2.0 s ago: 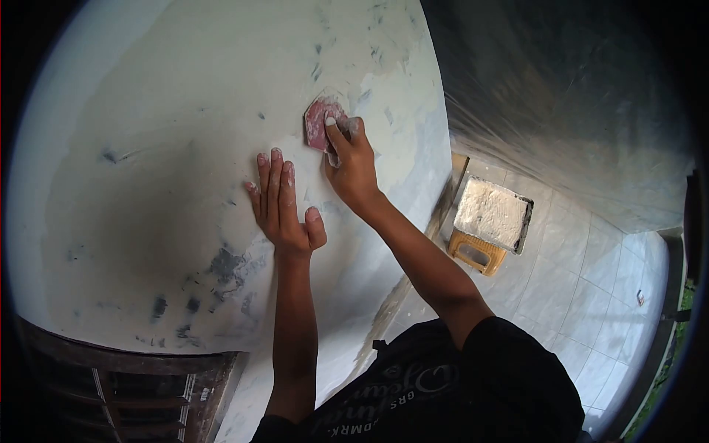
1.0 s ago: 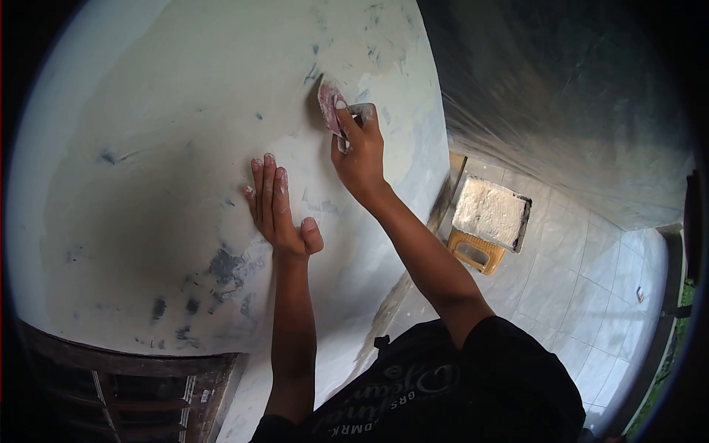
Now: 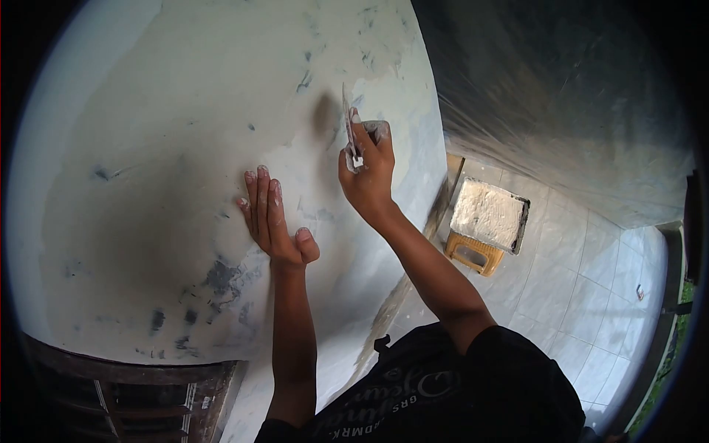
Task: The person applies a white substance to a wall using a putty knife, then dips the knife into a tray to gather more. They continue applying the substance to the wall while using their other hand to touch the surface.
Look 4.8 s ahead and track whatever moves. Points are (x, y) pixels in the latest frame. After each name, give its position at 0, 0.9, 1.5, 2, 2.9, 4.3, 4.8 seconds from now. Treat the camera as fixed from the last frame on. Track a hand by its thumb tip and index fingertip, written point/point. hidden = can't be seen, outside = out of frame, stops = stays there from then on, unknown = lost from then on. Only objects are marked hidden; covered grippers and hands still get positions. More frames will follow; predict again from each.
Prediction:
red putty knife: (349, 127) (295, 176) (320, 121) (332, 123) (339, 211) (318, 158) (315, 142)
left hand: (299, 226)/(270, 179) (295, 243)/(249, 204) (301, 232)/(256, 189) stops
right hand: (347, 154)/(350, 116) (318, 208)/(304, 174) (332, 149)/(328, 118) (342, 154)/(343, 123) (349, 236)/(342, 208) (327, 187)/(326, 154) (326, 173)/(325, 138)

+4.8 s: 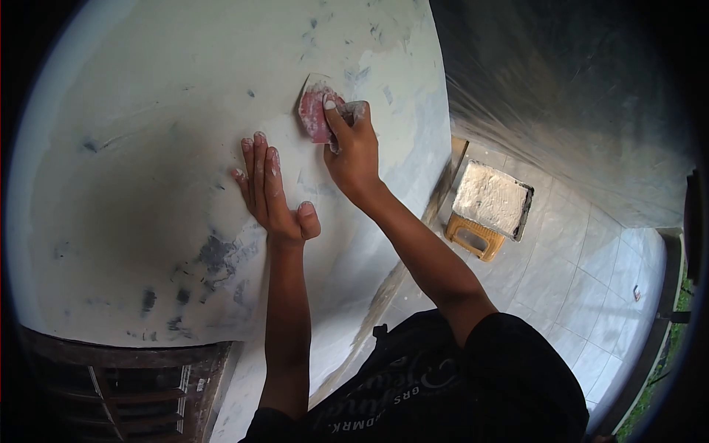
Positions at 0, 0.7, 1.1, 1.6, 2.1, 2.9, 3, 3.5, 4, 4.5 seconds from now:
red putty knife: (318, 112) (320, 188) (331, 116) (351, 125) (357, 193) (333, 205) (344, 226) (349, 74) (351, 228) (333, 98)
right hand: (329, 145)/(329, 108) (338, 212)/(325, 184) (339, 149)/(337, 113) (348, 149)/(350, 112) (363, 209)/(356, 179) (347, 226)/(341, 194) (354, 242)/(347, 209) (360, 104)/(368, 68) (360, 246)/(354, 220) (340, 129)/(345, 101)

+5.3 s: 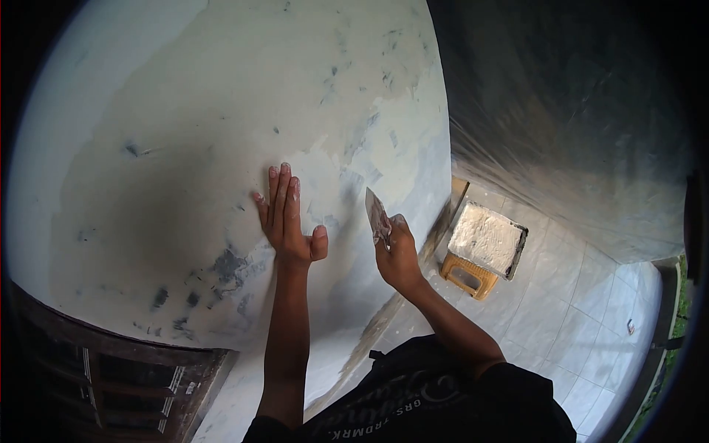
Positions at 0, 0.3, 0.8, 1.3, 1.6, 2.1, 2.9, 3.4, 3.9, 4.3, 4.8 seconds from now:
red putty knife: (377, 217) (405, 199) (461, 229) (516, 268) (533, 235) (534, 199) (477, 228) (469, 230) (466, 233) (465, 236) (480, 222)
left hand: (318, 222)/(291, 176) (337, 216)/(308, 174) (396, 271)/(369, 230) (451, 350)/(429, 316) (490, 279)/(475, 243) unknown
right hand: (380, 239)/(379, 217) (406, 220)/(402, 209) (465, 241)/(462, 232) (522, 282)/(519, 267) (538, 245)/(534, 229) (538, 203)/(535, 199) (481, 228)/(481, 226) (472, 232)/(474, 229) (467, 235)/(469, 232) (468, 239)/(468, 234) (485, 223)/(481, 219)

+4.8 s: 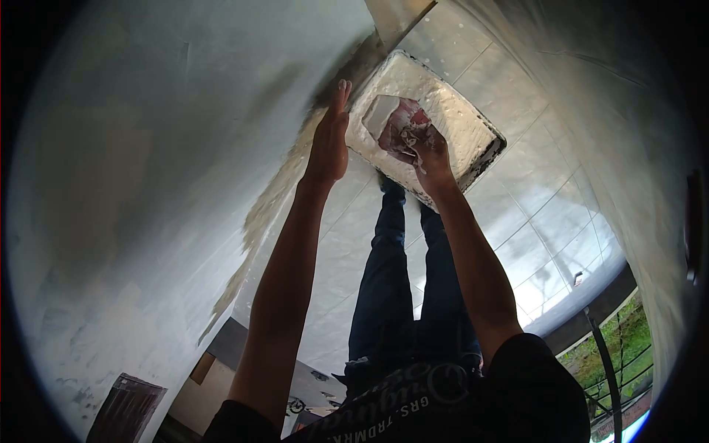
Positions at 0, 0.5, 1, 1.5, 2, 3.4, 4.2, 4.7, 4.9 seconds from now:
red putty knife: (398, 127) (294, 327) outside hidden hidden hidden hidden hidden (65, 345)
left hand: (342, 112)/(341, 82) (147, 436)/(96, 392) outside (88, 399)/(72, 403) (84, 382)/(67, 379) unknown
right hand: (407, 137)/(405, 118) (327, 370)/(306, 294) outside/(145, 442) unknown

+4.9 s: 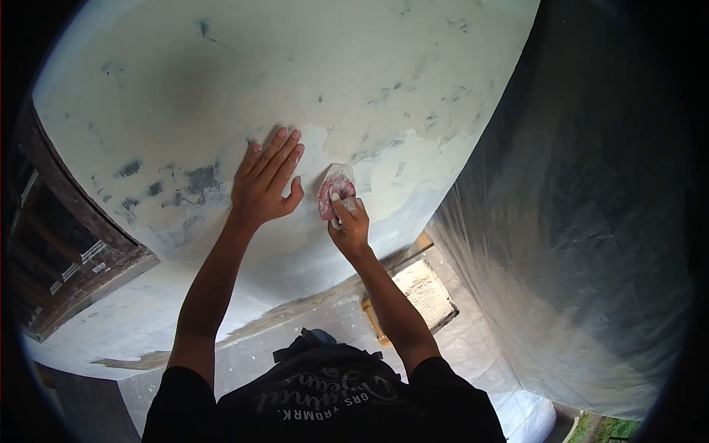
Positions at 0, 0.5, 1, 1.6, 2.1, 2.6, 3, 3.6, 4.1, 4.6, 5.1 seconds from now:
red putty knife: (336, 193) (330, 197) (325, 189) (320, 200) (314, 194) (313, 200) (337, 165) (336, 177) (351, 162) (361, 148) (367, 142)
right hand: (335, 210)/(332, 191) (325, 222)/(324, 197) (322, 210)/(319, 191) (320, 221)/(314, 202) (313, 216)/(308, 196) (314, 219)/(312, 199) (332, 187)/(334, 164) (330, 197)/(333, 176) (339, 179)/(354, 157) (350, 166)/(364, 145) (354, 166)/(370, 143)

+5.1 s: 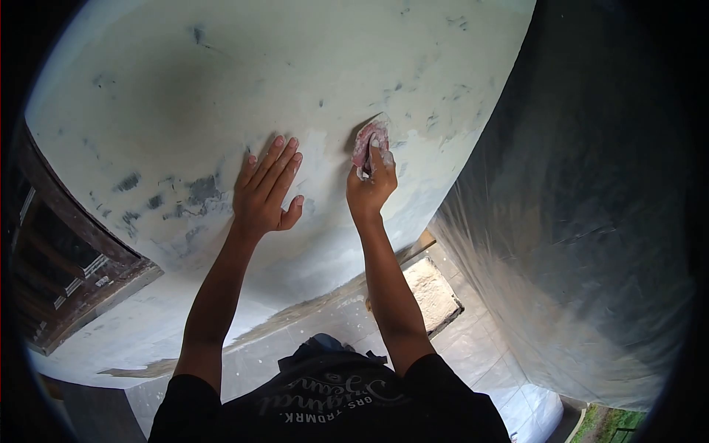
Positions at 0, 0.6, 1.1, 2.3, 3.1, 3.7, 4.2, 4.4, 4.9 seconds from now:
red putty knife: (369, 145) (368, 146) (386, 148) (351, 200) (319, 166) (334, 160) (347, 158) (322, 199) (321, 173)
right hand: (356, 169)/(372, 146) (356, 168)/(369, 144) (373, 163)/(386, 147) (342, 218)/(352, 202) (314, 196)/(314, 172) (327, 190)/(332, 167) (338, 185)/(350, 159) (317, 223)/(318, 197) (316, 201)/(315, 176)

